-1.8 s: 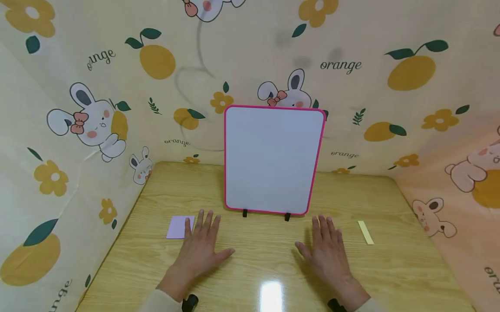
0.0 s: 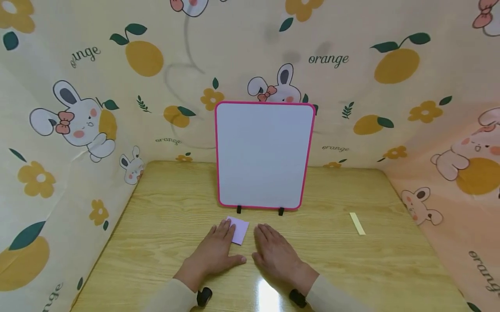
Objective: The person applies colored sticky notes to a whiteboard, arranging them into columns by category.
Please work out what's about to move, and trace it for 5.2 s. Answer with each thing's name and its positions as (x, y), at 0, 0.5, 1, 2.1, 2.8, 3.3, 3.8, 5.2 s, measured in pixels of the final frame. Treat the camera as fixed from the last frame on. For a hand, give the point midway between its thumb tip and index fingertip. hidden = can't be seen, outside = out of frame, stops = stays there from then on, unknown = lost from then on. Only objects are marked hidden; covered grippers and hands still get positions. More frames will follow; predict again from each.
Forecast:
purple sticky note pad: (238, 231) (256, 233) (258, 237) (257, 239) (259, 246) stops
left hand: (243, 240) (261, 246) (259, 251) (256, 253) (250, 258) unknown
right hand: (260, 239) (265, 244) (268, 247) (270, 249) (272, 256) unknown

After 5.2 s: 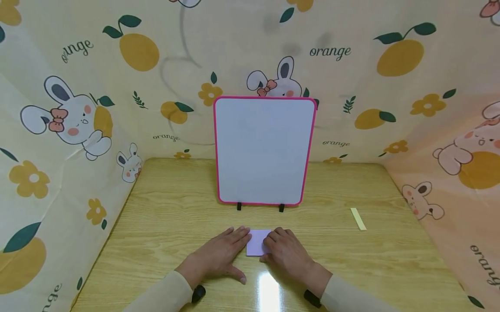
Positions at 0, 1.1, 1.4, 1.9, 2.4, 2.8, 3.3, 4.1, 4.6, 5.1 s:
purple sticky note: hidden (257, 239) (257, 237) (257, 237) (258, 237) (258, 236) (257, 236) (258, 233) (258, 229) (258, 225)
right hand: (268, 251) (272, 245) (272, 243) (272, 243) (272, 243) (273, 243) (274, 240) (272, 233) (271, 225) (272, 220)

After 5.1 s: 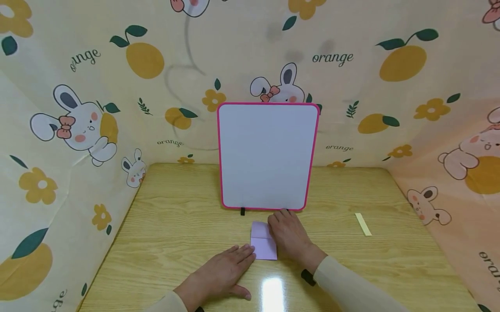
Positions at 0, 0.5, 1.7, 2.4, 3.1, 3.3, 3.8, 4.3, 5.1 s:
purple sticky note: (262, 230) (262, 228) (263, 223) (267, 201) (264, 169) (262, 164) (256, 158) (250, 155) (245, 152)
right hand: (276, 225) (277, 223) (279, 218) (281, 205) (278, 175) (276, 170) (271, 164) (264, 161) (257, 158)

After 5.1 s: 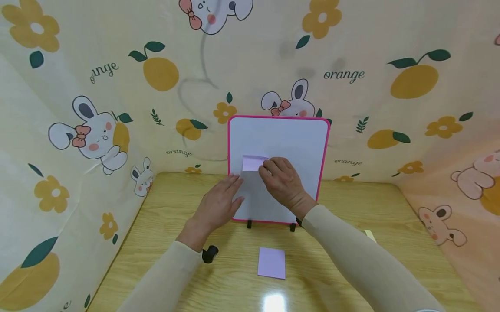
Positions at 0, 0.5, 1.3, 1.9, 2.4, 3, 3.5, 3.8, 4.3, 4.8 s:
left hand: (247, 189) (245, 182) (254, 181) (253, 181) (261, 177) (254, 173) (252, 173) (259, 175) (249, 173) (255, 174)

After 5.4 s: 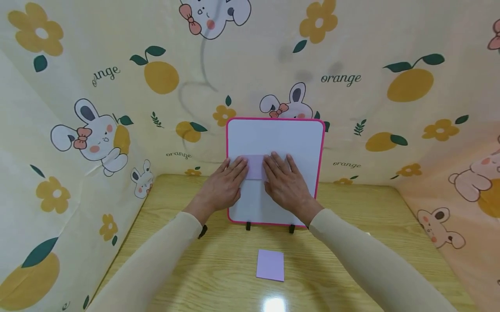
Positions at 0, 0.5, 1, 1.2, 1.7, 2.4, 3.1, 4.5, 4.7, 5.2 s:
left hand: (250, 178) (254, 188) (253, 183) (254, 175) (250, 173) (248, 176) (248, 198) (267, 266) (268, 267) (267, 273)
right hand: (270, 173) (269, 183) (263, 173) (263, 173) (262, 171) (270, 175) (272, 198) (282, 270) (280, 272) (280, 276)

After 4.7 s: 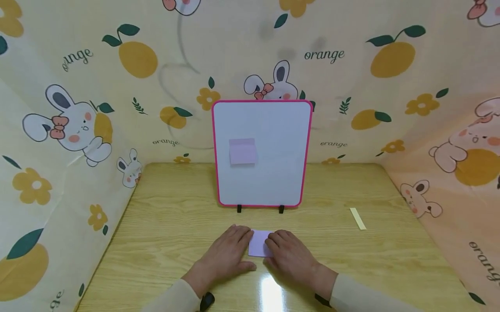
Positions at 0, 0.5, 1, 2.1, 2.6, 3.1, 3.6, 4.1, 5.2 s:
right hand: (271, 251) (270, 254) (269, 253) (273, 245) (274, 244) stops

